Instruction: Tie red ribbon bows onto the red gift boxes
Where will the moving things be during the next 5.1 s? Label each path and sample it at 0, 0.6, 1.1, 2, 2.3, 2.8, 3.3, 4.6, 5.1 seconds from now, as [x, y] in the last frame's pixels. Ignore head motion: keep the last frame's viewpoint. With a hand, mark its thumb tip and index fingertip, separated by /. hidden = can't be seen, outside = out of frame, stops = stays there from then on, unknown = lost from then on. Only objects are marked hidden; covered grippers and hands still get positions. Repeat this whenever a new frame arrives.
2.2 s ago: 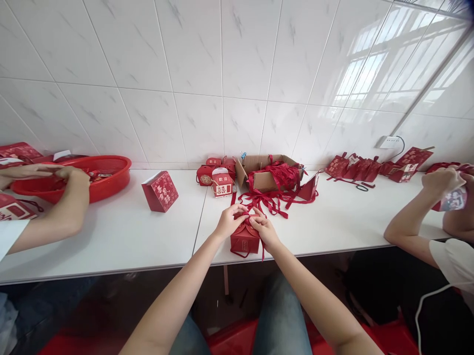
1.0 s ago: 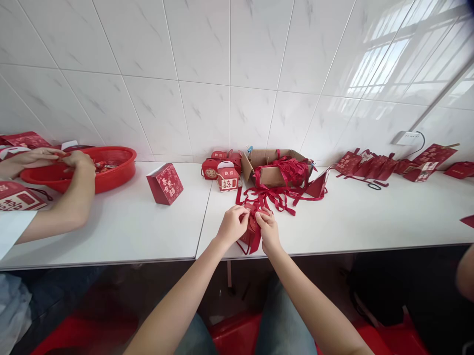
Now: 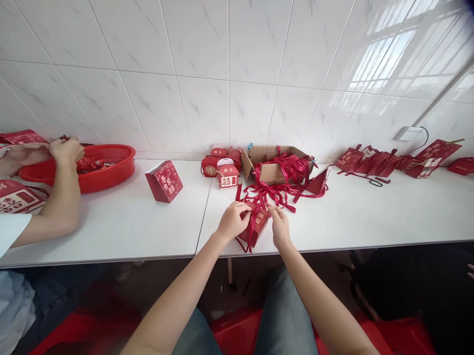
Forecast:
left hand: [248, 212]/[254, 213] [248, 212]/[254, 211] [249, 210]/[254, 210] [249, 208]/[254, 209] [249, 208]/[253, 207] [255, 206]/[250, 210] [253, 206]/[252, 209] [245, 209]/[245, 214] [245, 208]/[243, 213]
right hand: [268, 207]/[265, 208] [264, 208]/[262, 201] [258, 202]/[254, 204] [255, 209]/[254, 214] [256, 212]/[255, 215] [257, 212]/[255, 212] [261, 212]/[254, 211] [265, 220]/[249, 210] [265, 222]/[247, 220]

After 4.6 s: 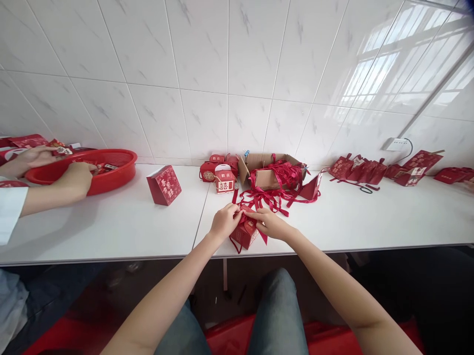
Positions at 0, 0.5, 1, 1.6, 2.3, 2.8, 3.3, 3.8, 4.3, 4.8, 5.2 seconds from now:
left hand: [240, 212]/[240, 216] [240, 211]/[238, 216] [252, 214]/[252, 215] [254, 211]/[248, 216] [251, 211]/[248, 216] [251, 210]/[250, 215] [250, 207]/[247, 213] [252, 210]/[249, 215] [236, 212]/[236, 207] [242, 215]/[241, 213] [245, 208]/[244, 211]
right hand: [258, 222]/[243, 213] [258, 225]/[242, 222] [256, 209]/[250, 202] [256, 221]/[268, 231] [248, 235]/[239, 229] [252, 230]/[245, 233] [262, 223]/[257, 215] [256, 230]/[255, 237] [258, 207]/[257, 206] [255, 208]/[255, 208] [256, 208]/[250, 209]

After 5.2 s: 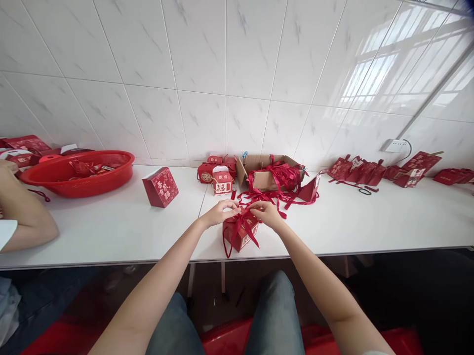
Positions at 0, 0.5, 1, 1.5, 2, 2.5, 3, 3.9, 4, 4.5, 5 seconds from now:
left hand: [242, 211]/[241, 214] [241, 212]/[240, 215] [238, 211]/[239, 214] [239, 210]/[237, 216] [241, 212]/[233, 218] [240, 213]/[230, 218] [240, 214]/[233, 217] [225, 230]/[222, 218] [229, 239]/[227, 222] [232, 250]/[237, 229] [232, 254]/[239, 230]
right hand: [252, 211]/[247, 211] [248, 211]/[244, 211] [251, 208]/[249, 204] [240, 215]/[250, 211] [241, 216]/[253, 213] [239, 218]/[251, 212] [241, 220]/[253, 214] [263, 223]/[266, 216] [261, 228]/[262, 223] [248, 251]/[267, 218] unknown

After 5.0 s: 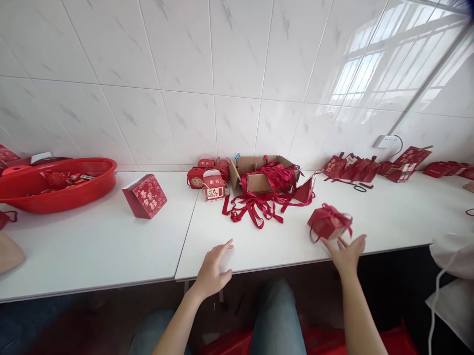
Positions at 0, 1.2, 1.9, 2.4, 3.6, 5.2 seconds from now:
red gift box with floral print: [145, 196] [147, 198] [191, 207] [209, 209] stops
left hand: [227, 269]/[233, 241] [148, 191]/[123, 191] [182, 196]/[177, 194] [211, 224]/[202, 209] [209, 222]/[199, 207] [208, 222]/[198, 209]

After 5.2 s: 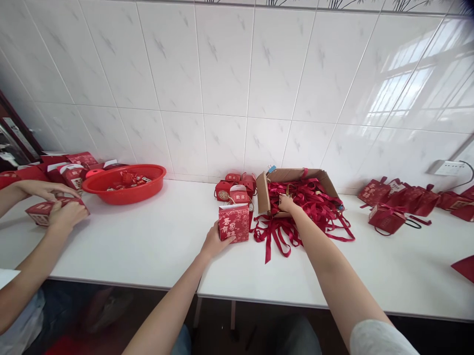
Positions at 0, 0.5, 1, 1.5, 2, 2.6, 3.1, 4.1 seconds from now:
red gift box with floral print: [234, 223] [235, 223] [238, 221] [242, 215] stops
short red strap: hidden [285, 186] [268, 194] [260, 201] [255, 198] [259, 200] [264, 199] [251, 205]
left hand: [233, 236]/[225, 221] [233, 236]/[226, 220] [238, 234]/[229, 225] [243, 191]/[248, 190] [250, 197]/[256, 196] [256, 193]/[260, 197] [242, 202]/[239, 198] [237, 202]/[242, 204]

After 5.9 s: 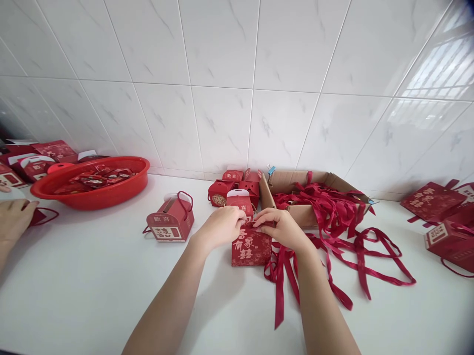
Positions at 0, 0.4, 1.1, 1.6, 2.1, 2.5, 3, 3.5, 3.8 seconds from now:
red gift box with floral print: [251, 247] [251, 247] [250, 248] [251, 249] [251, 249] [252, 248] [251, 248] [261, 212] [265, 209]
short red strap: [250, 228] [250, 226] [249, 228] [251, 226] [252, 225] [253, 227] [256, 228] [271, 227] [282, 236]
left hand: [241, 222]/[243, 231] [240, 222]/[243, 227] [240, 223]/[244, 229] [241, 225]/[244, 230] [246, 227]/[246, 228] [245, 229]/[244, 233] [242, 230]/[241, 231] [247, 216]/[255, 225] [248, 224]/[263, 232]
right hand: [261, 228]/[253, 230] [259, 229]/[253, 231] [260, 230]/[254, 233] [257, 226]/[255, 221] [255, 227]/[252, 224] [255, 228]/[255, 229] [255, 232]/[253, 230] [264, 228]/[263, 225] [273, 232]/[272, 232]

